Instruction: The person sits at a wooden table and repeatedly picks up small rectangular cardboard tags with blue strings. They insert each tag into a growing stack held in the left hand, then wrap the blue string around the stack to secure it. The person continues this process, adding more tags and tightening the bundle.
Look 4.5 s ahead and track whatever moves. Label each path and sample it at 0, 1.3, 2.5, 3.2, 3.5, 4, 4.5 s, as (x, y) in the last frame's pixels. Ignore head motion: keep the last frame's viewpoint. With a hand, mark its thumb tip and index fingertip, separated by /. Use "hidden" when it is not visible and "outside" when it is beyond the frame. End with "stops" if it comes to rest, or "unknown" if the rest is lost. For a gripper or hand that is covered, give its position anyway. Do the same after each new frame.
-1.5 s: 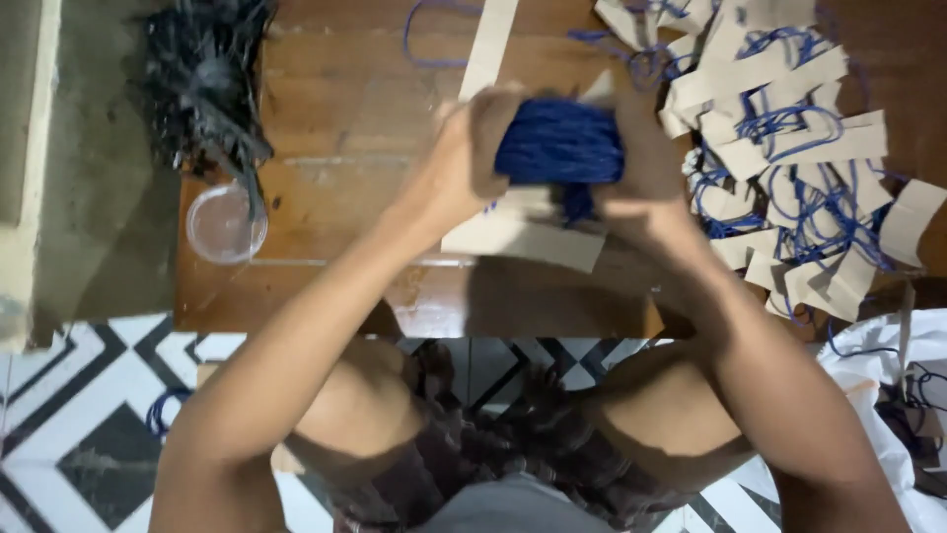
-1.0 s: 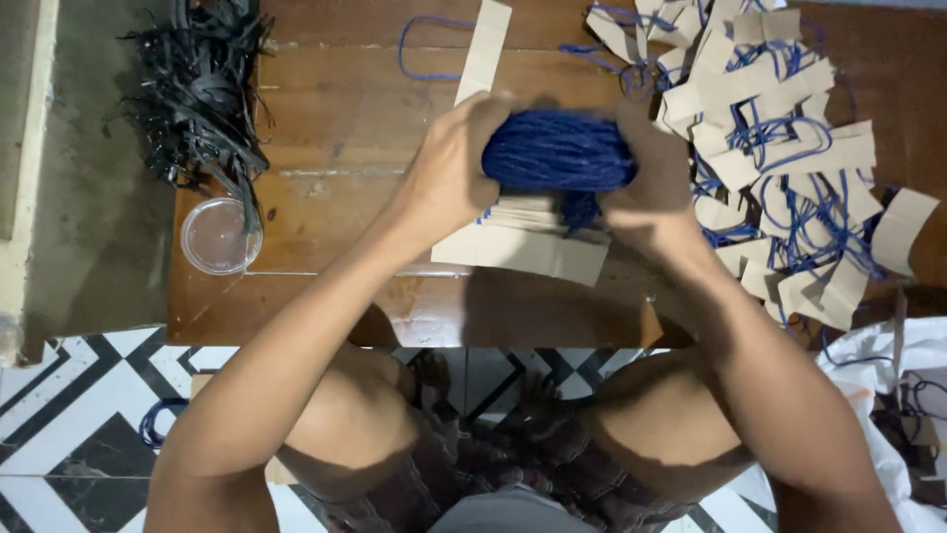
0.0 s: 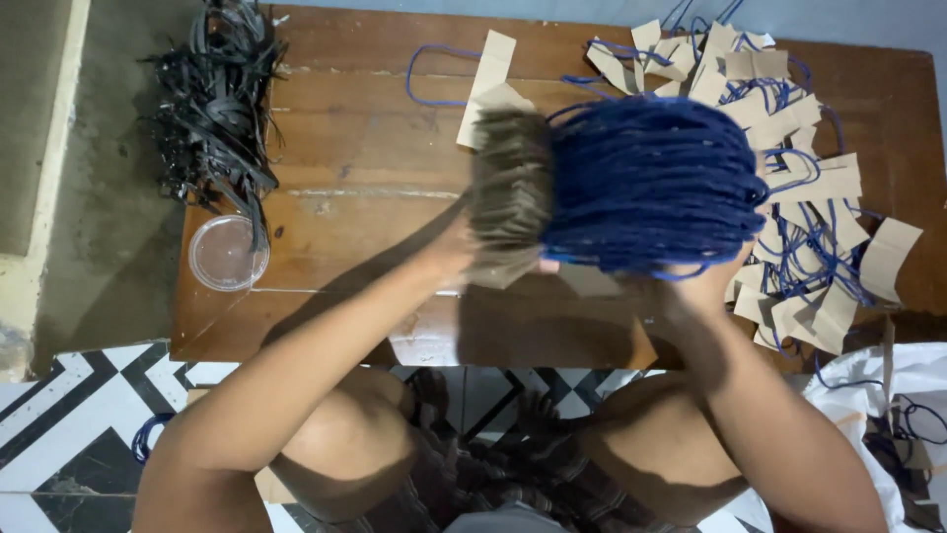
bundle of cardboard tags with blue strings: (592, 190) (584, 175) (562, 232) (558, 225) (559, 229) (568, 241) (565, 245)
left hand: (562, 249)/(543, 157) (556, 212)/(513, 124) (595, 261)/(531, 145) (573, 244)/(517, 132) (587, 258)/(532, 137) (575, 210)/(553, 139) (570, 216)/(555, 151)
right hand: (674, 181)/(719, 155) (559, 214)/(663, 116) (603, 177)/(609, 124) (574, 200)/(609, 153) (579, 202)/(631, 113) (608, 190)/(615, 142) (594, 192)/(592, 163)

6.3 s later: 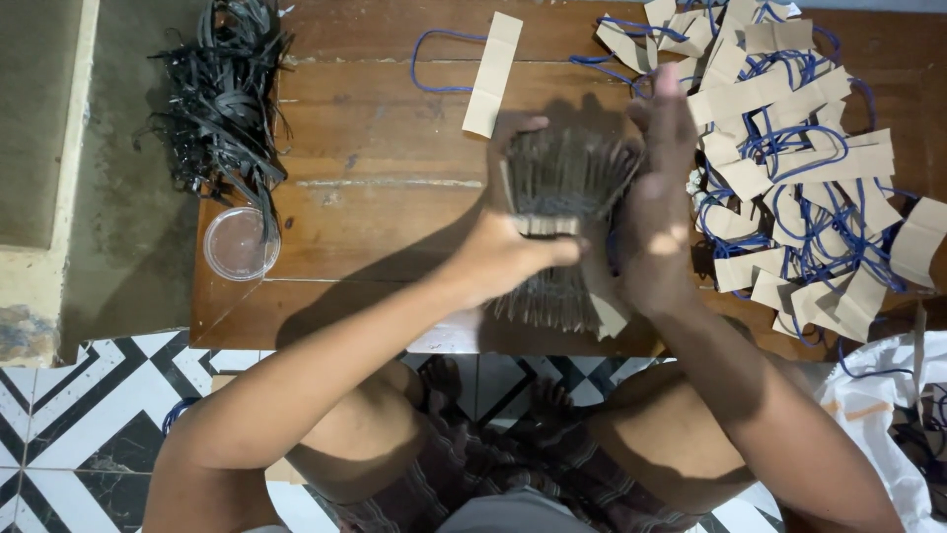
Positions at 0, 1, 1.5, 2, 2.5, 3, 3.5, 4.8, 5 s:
bundle of cardboard tags with blue strings: (559, 225) (587, 228) (577, 211) (573, 159) (581, 154) (553, 132) (482, 122) (494, 123) (507, 120)
left hand: (583, 253)/(565, 198) (576, 298)/(565, 163) (575, 297)/(577, 152) (571, 257)/(523, 81) (592, 209)/(500, 75) (554, 169)/(468, 65) (465, 108)/(452, 79) (483, 126)/(483, 104) (495, 129)/(501, 113)
right hand: (658, 189)/(677, 80) (556, 222)/(557, 187) (557, 212)/(550, 189) (558, 210)/(545, 196) (559, 213)/(550, 190) (528, 209)/(567, 156) (522, 236)/(550, 185) (486, 258)/(544, 166) (494, 231)/(554, 156)

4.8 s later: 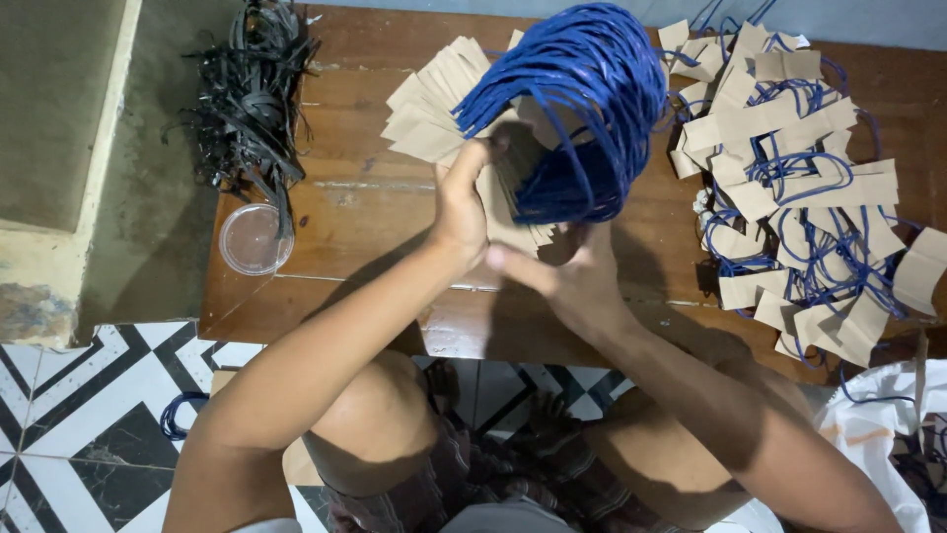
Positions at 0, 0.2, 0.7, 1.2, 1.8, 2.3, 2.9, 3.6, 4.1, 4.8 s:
bundle of cardboard tags with blue strings: (518, 136) (531, 134) (538, 128) (516, 144) (510, 151) (509, 154) (556, 187) (591, 201) (525, 146) (533, 145)
left hand: (508, 139)/(509, 118) (520, 142)/(527, 127) (536, 147)/(526, 109) (527, 154)/(457, 93) (522, 160)/(453, 95) (519, 163)/(454, 100) (573, 218)/(521, 136) (586, 230)/(552, 161) (533, 148)/(458, 110) (548, 158)/(474, 122)
right hand: (502, 267)/(563, 180) (513, 240)/(574, 171) (513, 233)/(578, 155) (636, 223)/(669, 182) (607, 196)/(584, 204) (590, 190)/(639, 153) (538, 273)/(622, 121) (557, 203)/(578, 150) (527, 249)/(573, 191) (512, 234)/(559, 195)

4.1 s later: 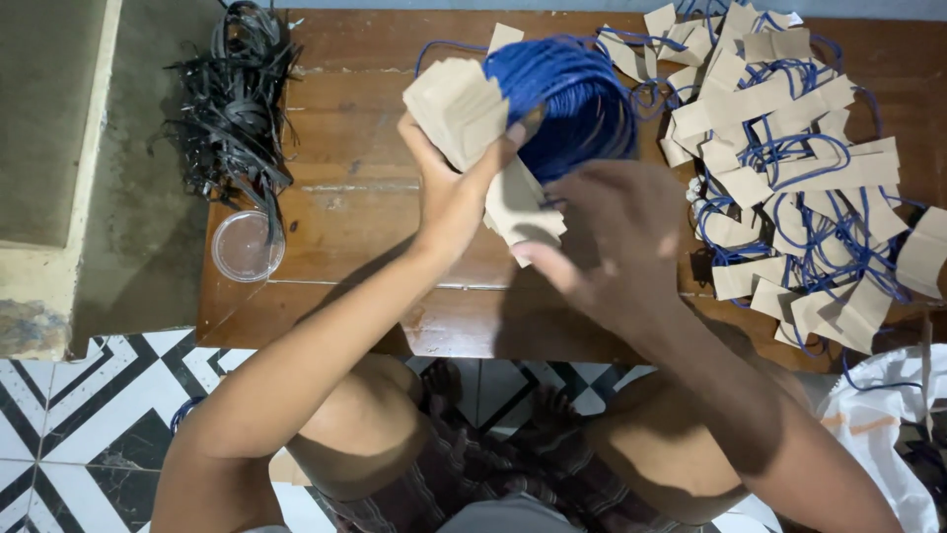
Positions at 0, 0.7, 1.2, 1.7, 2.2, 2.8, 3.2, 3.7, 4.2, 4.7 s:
bundle of cardboard tags with blue strings: (511, 141) (518, 139) (550, 166) (555, 177) (502, 139) (522, 152) (519, 153) (557, 179) (575, 215) (566, 232)
left hand: (517, 142)/(443, 106) (533, 152)/(458, 118) (561, 191)/(498, 136) (561, 202)/(513, 147) (505, 136)/(439, 103) (528, 159)/(475, 106) (532, 180)/(453, 122) (561, 215)/(501, 139) (554, 250)/(534, 154) (581, 290)/(596, 258)
right hand: (516, 245)/(560, 185) (501, 230)/(546, 189) (514, 189)/(549, 132) (526, 184)/(547, 152) (566, 200)/(617, 188) (517, 224)/(583, 170) (543, 248)/(553, 236) (522, 229)/(548, 203) (564, 244)/(547, 189) (563, 234)/(558, 182)

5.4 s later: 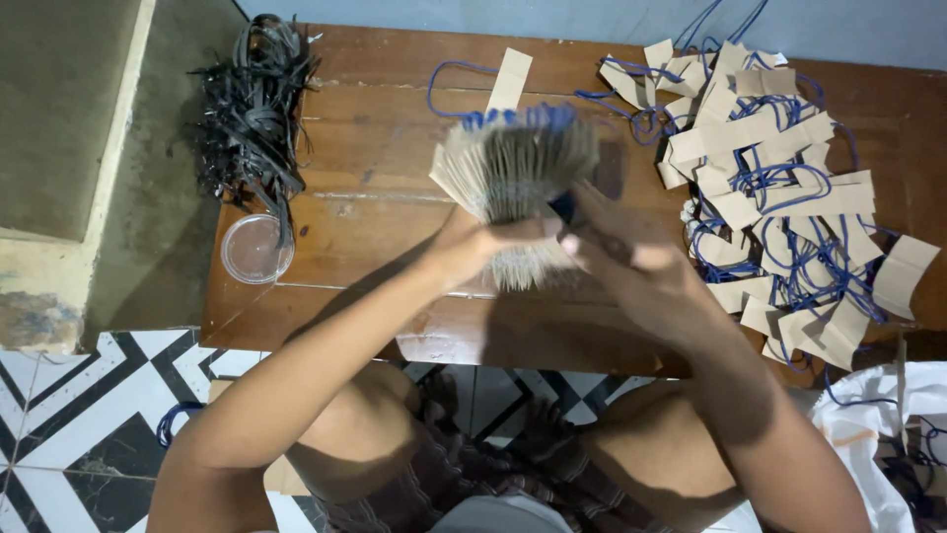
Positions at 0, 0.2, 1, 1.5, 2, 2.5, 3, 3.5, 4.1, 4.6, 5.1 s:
bundle of cardboard tags with blue strings: (515, 192) (515, 202) (504, 221) (502, 203) (515, 195) (507, 195) (492, 194) (477, 173) (469, 151) (462, 142) (544, 204)
cardboard tag with blue string loop: hidden hidden (722, 195) (679, 213) (660, 177) (587, 197) (567, 202) (551, 192) (527, 164) (533, 185) hidden
cardboard tag with blue string loop: hidden hidden hidden hidden hidden hidden hidden hidden (703, 246) (747, 206) (633, 247)
left hand: (563, 242)/(556, 191) (564, 235)/(556, 187) (541, 243)/(539, 218) (528, 212)/(537, 197) (537, 206)/(552, 185) (553, 209)/(539, 161) (528, 211)/(523, 170) (519, 212)/(508, 151) (518, 172)/(503, 124) (505, 154)/(512, 127) (576, 230)/(590, 190)
right hand: (578, 227)/(599, 171) (602, 221)/(637, 150) (779, 199)/(796, 177) (777, 182)/(788, 173) (799, 148)/(805, 137) (690, 170)/(680, 158) (688, 213)/(588, 220) (675, 237)/(640, 164) (731, 148)/(704, 152) (930, 120)/(930, 108) (689, 181)/(679, 159)

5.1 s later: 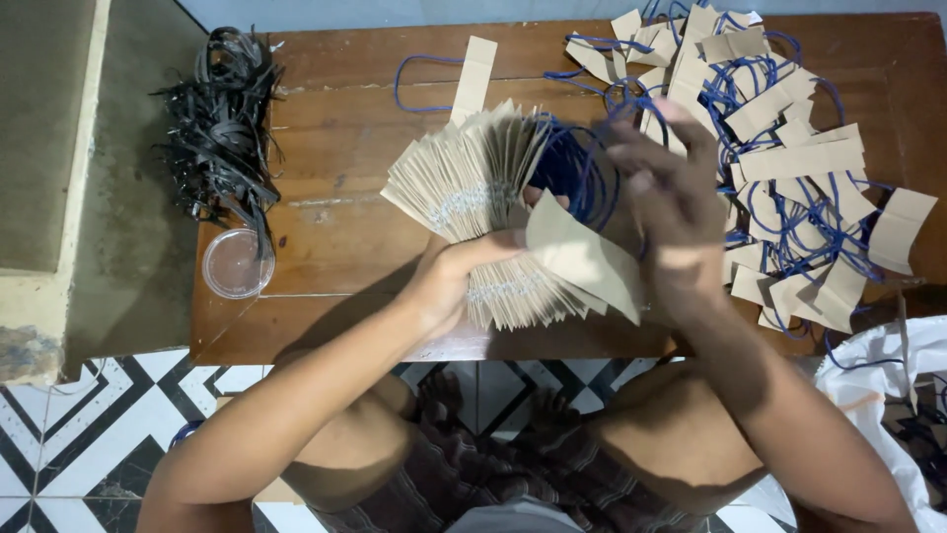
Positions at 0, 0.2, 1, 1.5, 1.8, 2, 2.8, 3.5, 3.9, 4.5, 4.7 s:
bundle of cardboard tags with blue strings: (491, 219) (489, 221) (469, 213) (466, 214) (462, 211) (462, 211) (482, 222) (476, 220) (475, 212) (484, 263) (490, 273)
cardboard tag with blue string loop: (584, 255) (558, 265) (602, 177) (687, 167) (693, 123) (694, 189) (580, 155) (538, 184) (535, 169) hidden hidden
left hand: (523, 245)/(539, 200) (528, 243)/(538, 195) (517, 228)/(516, 178) (507, 232)/(520, 190) (505, 227)/(512, 190) (506, 222)/(507, 182) (525, 241)/(530, 199) (528, 230)/(522, 185) (520, 229)/(520, 177) (478, 291)/(523, 271) (490, 313)/(530, 285)
right hand: (633, 184)/(621, 162) (559, 224)/(572, 206) (648, 204)/(629, 200) (732, 153)/(715, 182) (741, 133)/(727, 130) (661, 188)/(729, 153) (596, 240)/(568, 220) (559, 228)/(553, 176) (576, 250)/(552, 197) (554, 241)/(569, 175) (573, 251)/(558, 218)

